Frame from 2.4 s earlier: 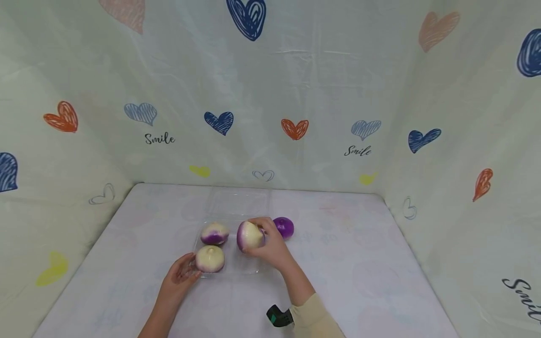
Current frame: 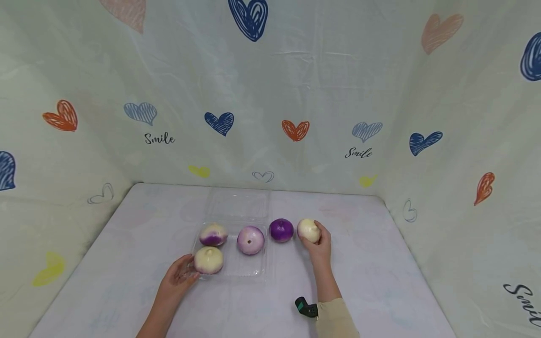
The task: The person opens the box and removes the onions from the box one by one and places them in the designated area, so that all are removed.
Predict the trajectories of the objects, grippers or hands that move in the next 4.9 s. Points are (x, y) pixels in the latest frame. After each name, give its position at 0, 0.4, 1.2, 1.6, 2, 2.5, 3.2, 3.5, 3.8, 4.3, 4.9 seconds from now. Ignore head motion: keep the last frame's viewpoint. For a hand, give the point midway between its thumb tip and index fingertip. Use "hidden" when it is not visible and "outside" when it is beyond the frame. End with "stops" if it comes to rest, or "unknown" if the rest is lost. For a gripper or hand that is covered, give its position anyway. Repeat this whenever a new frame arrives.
right hand: (307, 231) (310, 233) (306, 234) (305, 235) (305, 235) (305, 234) (302, 230) (288, 231) (270, 234) (248, 240) (242, 247)

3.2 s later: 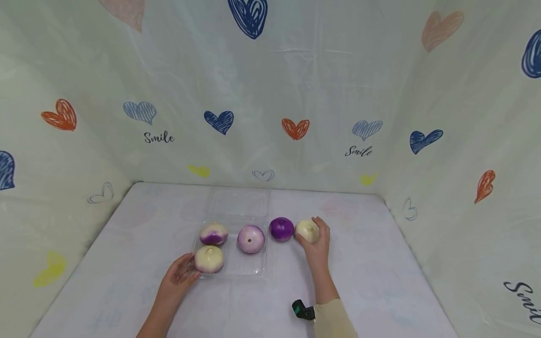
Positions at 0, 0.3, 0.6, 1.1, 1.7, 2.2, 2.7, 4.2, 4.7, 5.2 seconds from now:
cream onion with pale purple base: (209, 259) (209, 259) (209, 259) (209, 259) (209, 259) (209, 259) (209, 259) (208, 259) (209, 257) (218, 253)
pinkish-lilac onion: (250, 239) (250, 239) (250, 239) (250, 239) (249, 239) (247, 240) (235, 250) hidden hidden (247, 253)
right hand: (302, 229) (288, 229) (271, 233) (249, 239) (242, 246) (239, 245) (221, 255) (205, 263) (207, 260) (215, 255)

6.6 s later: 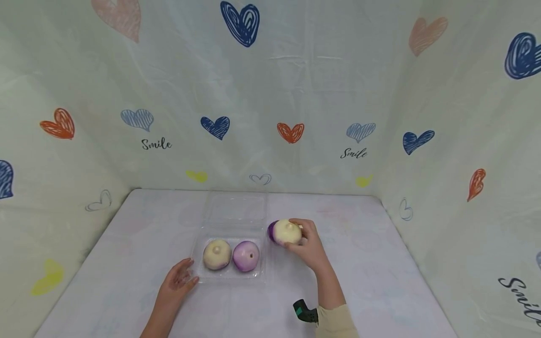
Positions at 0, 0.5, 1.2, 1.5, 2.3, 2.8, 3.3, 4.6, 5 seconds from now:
cream onion with pale purple base: (287, 233) (309, 233) (331, 234) (334, 235) (330, 236) stops
right hand: (284, 235) (308, 235) (330, 236) (333, 236) (331, 238) (329, 238) (329, 238) (329, 237) (313, 230)

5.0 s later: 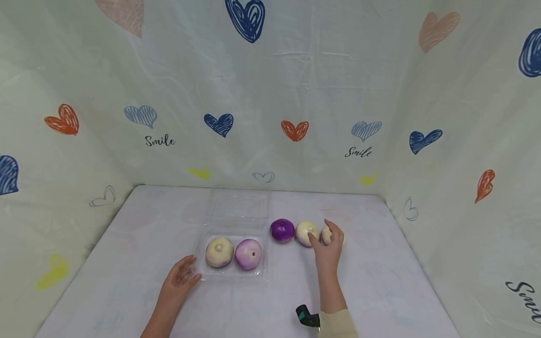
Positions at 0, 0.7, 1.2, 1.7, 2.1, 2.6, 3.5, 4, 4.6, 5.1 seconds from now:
cream onion with purple patch: (219, 252) (219, 252) (219, 252) (219, 252) (219, 252) (218, 252) (213, 256) (212, 255) (226, 245) (246, 247)
right hand: (316, 229) (270, 236) (242, 246) (221, 254) (216, 254) (214, 255) (210, 260) (209, 258) (226, 248) (245, 249)

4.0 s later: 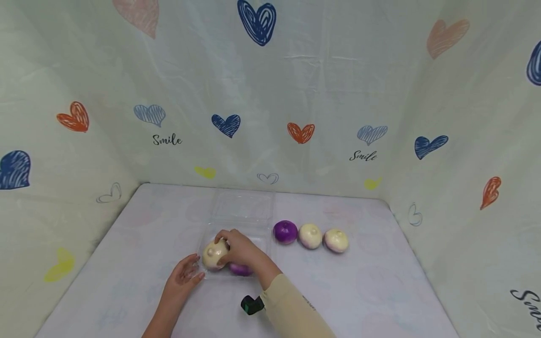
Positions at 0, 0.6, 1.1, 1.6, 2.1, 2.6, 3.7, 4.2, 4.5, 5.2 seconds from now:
cream onion with purple patch: (216, 254) (230, 245) (250, 248) (276, 243) (300, 242) (324, 244) (361, 246) stops
right hand: (212, 257) (229, 248) (249, 250) (277, 247) (302, 248) (326, 250) (365, 254) (369, 253) (368, 253) (365, 250)

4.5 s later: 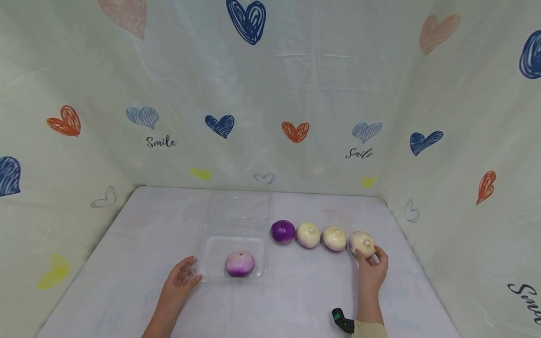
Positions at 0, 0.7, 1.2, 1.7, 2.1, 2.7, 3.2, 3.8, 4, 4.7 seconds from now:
right hand: (366, 251) (363, 248) (363, 248) (363, 247) (363, 247) (352, 241) (314, 236) (279, 242) (265, 247) (240, 266)

